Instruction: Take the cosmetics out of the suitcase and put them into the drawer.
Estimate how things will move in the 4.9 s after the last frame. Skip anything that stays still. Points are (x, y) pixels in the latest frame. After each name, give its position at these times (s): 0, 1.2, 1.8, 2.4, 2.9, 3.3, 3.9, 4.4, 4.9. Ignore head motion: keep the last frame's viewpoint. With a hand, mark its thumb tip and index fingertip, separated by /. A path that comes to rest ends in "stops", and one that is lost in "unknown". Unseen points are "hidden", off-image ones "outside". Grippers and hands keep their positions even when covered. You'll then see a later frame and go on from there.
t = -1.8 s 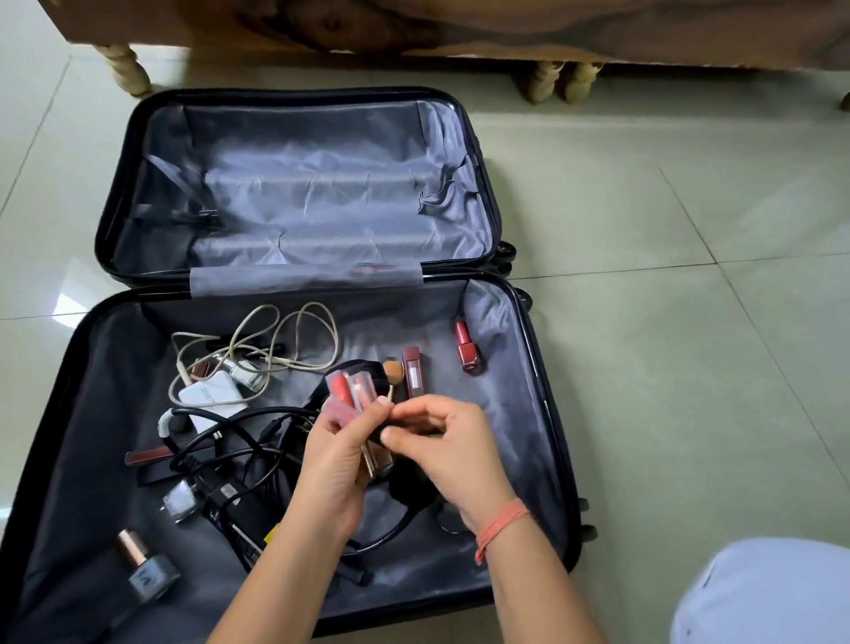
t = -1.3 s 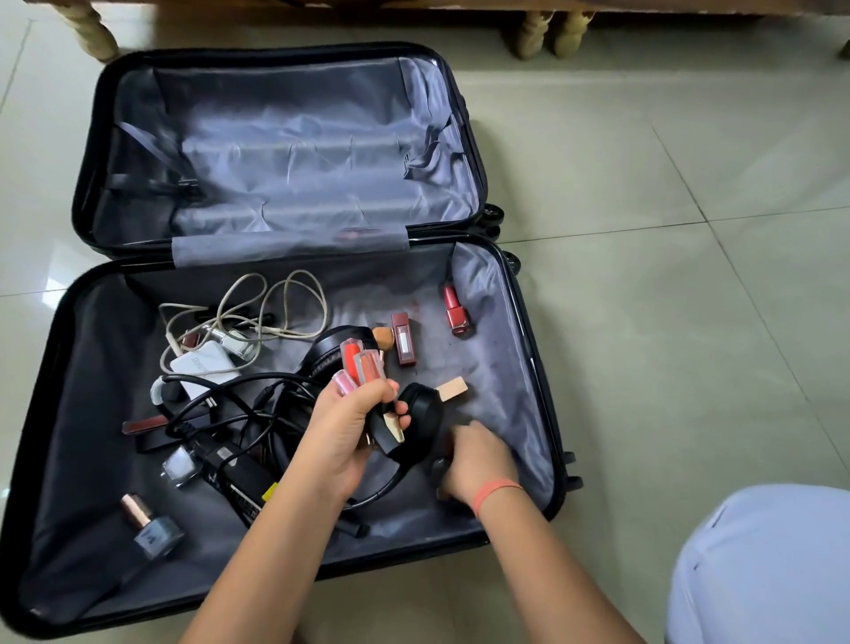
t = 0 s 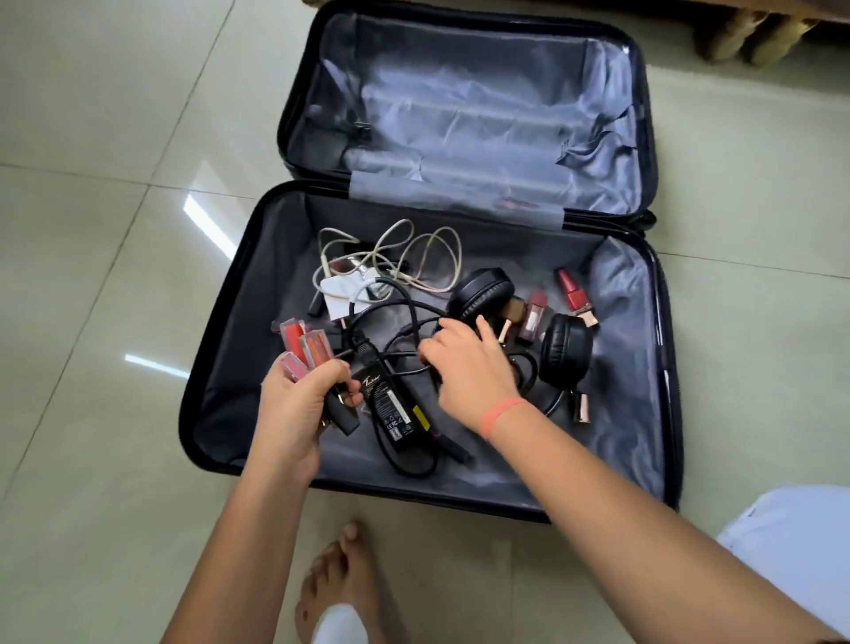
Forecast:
orange-red lip gloss with gold cap: (295, 343) (287, 375) (228, 396) (219, 394) (193, 381) (211, 374) (231, 350) (54, 185) hidden
nude lip gloss with gold cap: (324, 367) (323, 410) (260, 410) (265, 409) (239, 408) (252, 405) (274, 381) (208, 287) hidden
light pink lip gloss with black cap: (319, 393) (305, 424) (265, 435) (252, 432) (225, 427) (237, 423) (258, 401) (154, 364) hidden
mauve lip gloss with black cap: hidden (320, 378) (258, 396) (244, 386) (218, 372) (240, 367) (260, 344) (148, 159) hidden
magenta lip gloss with black cap: hidden hidden (367, 395) (280, 388) (255, 387) (272, 385) (291, 362) (260, 233) hidden
red lip gloss with black cap: (293, 334) (293, 334) (293, 334) (293, 334) (291, 345) (324, 339) (338, 337) (390, 92) hidden
black headphones: (525, 343) (505, 340) stops
left hand: (347, 368)/(331, 354) (345, 405)/(346, 375) (295, 406)/(284, 397) (282, 399)/(287, 376) (259, 392)/(253, 377) (267, 387)/(267, 370) (286, 364)/(290, 344) (149, 150)/(273, 157) unknown
right hand: (443, 380)/(417, 351) (352, 393)/(332, 392) (393, 366)/(398, 379) (277, 375)/(270, 371) (291, 346)/(301, 336) (321, 332)/(305, 325) (310, 306)/(312, 330) (252, 184)/(234, 127) unknown

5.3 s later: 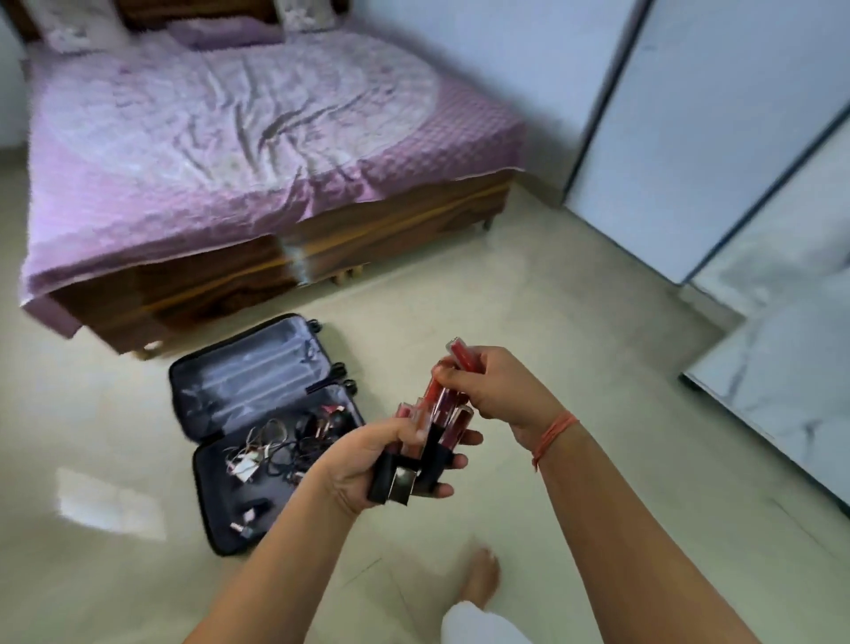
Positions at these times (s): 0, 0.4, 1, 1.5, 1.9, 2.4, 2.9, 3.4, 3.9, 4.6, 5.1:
orange-red lip gloss with gold cap: (433, 392) (746, 427) outside outside outside outside outside hidden hidden outside outside
nude lip gloss with gold cap: (409, 458) (708, 489) outside outside outside outside outside outside outside outside outside
light pink lip gloss with black cap: (389, 455) (656, 475) outside outside outside outside outside outside outside outside outside
mauve lip gloss with black cap: (440, 418) (727, 459) outside outside outside outside outside outside outside outside outside
magenta lip gloss with black cap: (445, 446) (743, 498) outside outside outside hidden hidden hidden hidden outside outside
red lip gloss with black cap: (465, 359) (788, 410) outside outside outside outside outside outside outside outside outside
left hand: (437, 457)/(472, 429) (723, 498)/(753, 489) outside outside outside outside outside outside outside outside outside
right hand: (436, 374)/(434, 377) (759, 389)/(737, 394) outside outside outside outside outside outside outside outside outside

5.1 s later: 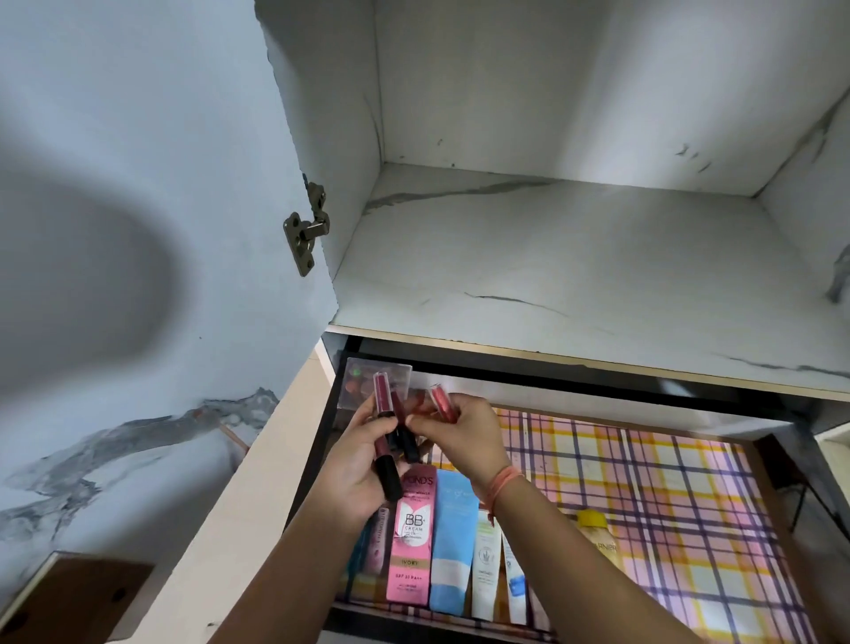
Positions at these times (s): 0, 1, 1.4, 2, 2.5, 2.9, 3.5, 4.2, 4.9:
light pink lip gloss with black cap: (385, 465) (379, 485) (393, 486) (406, 473) (417, 462) (448, 445) (471, 421) (472, 428) (472, 428)
mauve lip gloss with black cap: (386, 409) (378, 414) (394, 419) (467, 426) (454, 424) (458, 423) stops
magenta lip gloss with black cap: (405, 428) (445, 430) (445, 425) (455, 418) stops
red lip gloss with black cap: (445, 405) (464, 408) (469, 403) (498, 400) (479, 408) (472, 432) (481, 418) (493, 431) (476, 427)
left hand: (401, 421)/(404, 389) (397, 431)/(392, 422) (410, 436)/(413, 428) (426, 432)/(431, 425) (422, 447)/(430, 428) (431, 421)/(436, 401) (418, 418)/(425, 411) (431, 421)/(440, 413) (445, 422)/(452, 414)
right hand: (408, 420)/(413, 418) (455, 418)/(452, 425) (447, 409)/(448, 417) (466, 405)/(470, 409) (461, 411)/(463, 425) (445, 450)/(450, 458) (467, 422)/(471, 429) (493, 439)/(497, 432) (482, 423)/(476, 412)

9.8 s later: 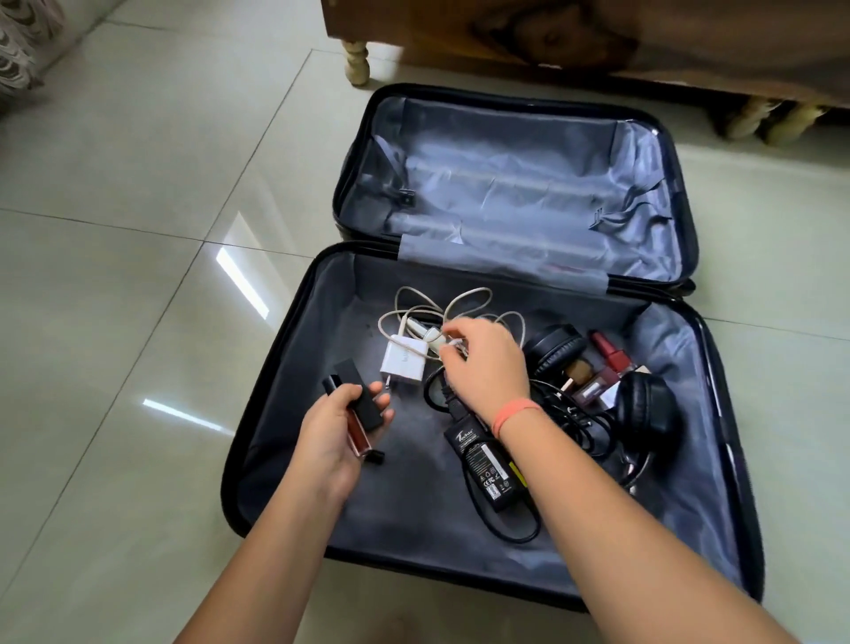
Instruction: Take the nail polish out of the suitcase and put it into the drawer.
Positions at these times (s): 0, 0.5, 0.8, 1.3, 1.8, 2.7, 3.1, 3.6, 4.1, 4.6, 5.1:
brick-red lip gloss with black cap: (348, 418) (347, 368) (356, 367) (361, 339) (399, 338) (521, 364) (510, 374) (522, 393) (525, 393) (523, 390) (517, 407)
black rectangular lipstick: (359, 394) (357, 346) (366, 347) (368, 318) (415, 319) (560, 368) (552, 382) (553, 382) (557, 383) (556, 379) (549, 395)
small black-capped lipstick: hidden (443, 324) (439, 316) (434, 304) (438, 316) (550, 368) (536, 377) (548, 380) (552, 382) (548, 377) (541, 391)
slim black eyeliner: hidden (421, 316) (421, 316) (421, 316) (471, 332) (614, 407) (600, 428) hidden hidden hidden hidden
maroon lipstick: (596, 386) (596, 386) (596, 386) (596, 386) (596, 386) (596, 386) (596, 386) (591, 396) (614, 431) (629, 441) (650, 456)
white and gold lipstick: (620, 389) (620, 389) (620, 389) (620, 389) (620, 389) (620, 389) (620, 389) (627, 394) (634, 398) (626, 391) (641, 404)
black headphones: (602, 398) (602, 398) (602, 398) (602, 398) (602, 398) (540, 427) (480, 416) stops
black power adapter with cable: (487, 465) (486, 502) (486, 515) stops
white charger with cable: (404, 359) hidden hidden hidden (345, 370) stops
left hand: (361, 388)/(371, 383) (379, 341)/(369, 335) (390, 340)/(383, 338) (393, 318)/(387, 317) (426, 323)/(427, 319) (551, 362)/(542, 349) (533, 370)/(525, 356) (538, 368)/(545, 362) (546, 364)/(545, 362) (537, 359)/(544, 359) (520, 366)/(540, 375)
right hand: (445, 341)/(440, 327) (404, 429)/(383, 435) (461, 316)/(449, 310) (445, 317)/(438, 300) (438, 333)/(443, 326) (596, 412)/(576, 367) (586, 423)/(573, 401) (584, 389)/(622, 372) (637, 396)/(625, 400) (602, 402)/(641, 392) (670, 391)/(620, 388)

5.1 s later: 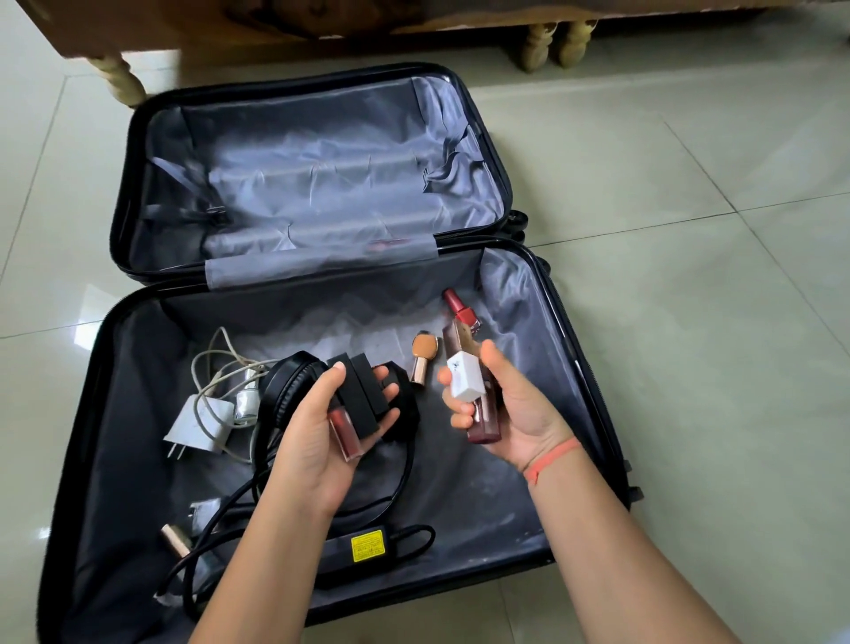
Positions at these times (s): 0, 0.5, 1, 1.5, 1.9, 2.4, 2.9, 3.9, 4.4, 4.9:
brick-red lip gloss with black cap: (337, 417) (363, 413) (363, 371) hidden hidden hidden hidden hidden hidden hidden
black rectangular lipstick: (352, 396) (381, 394) (379, 353) hidden hidden hidden hidden hidden hidden hidden
small black-capped lipstick: (371, 385) (397, 386) (395, 345) hidden hidden hidden hidden hidden hidden hidden
slim black eyeliner: hidden (522, 370) (488, 317) hidden hidden hidden hidden hidden hidden hidden
maroon lipstick: (483, 409) (489, 403) (473, 360) (808, 225) hidden hidden hidden hidden hidden hidden
white and gold lipstick: (462, 361) (481, 365) (446, 308) hidden hidden hidden hidden hidden hidden hidden
left hand: (348, 366)/(372, 367) (379, 366)/(402, 368) (382, 336)/(390, 328) unknown
right hand: (474, 341)/(438, 353) (474, 352)/(477, 337) (432, 329)/(429, 292) unknown

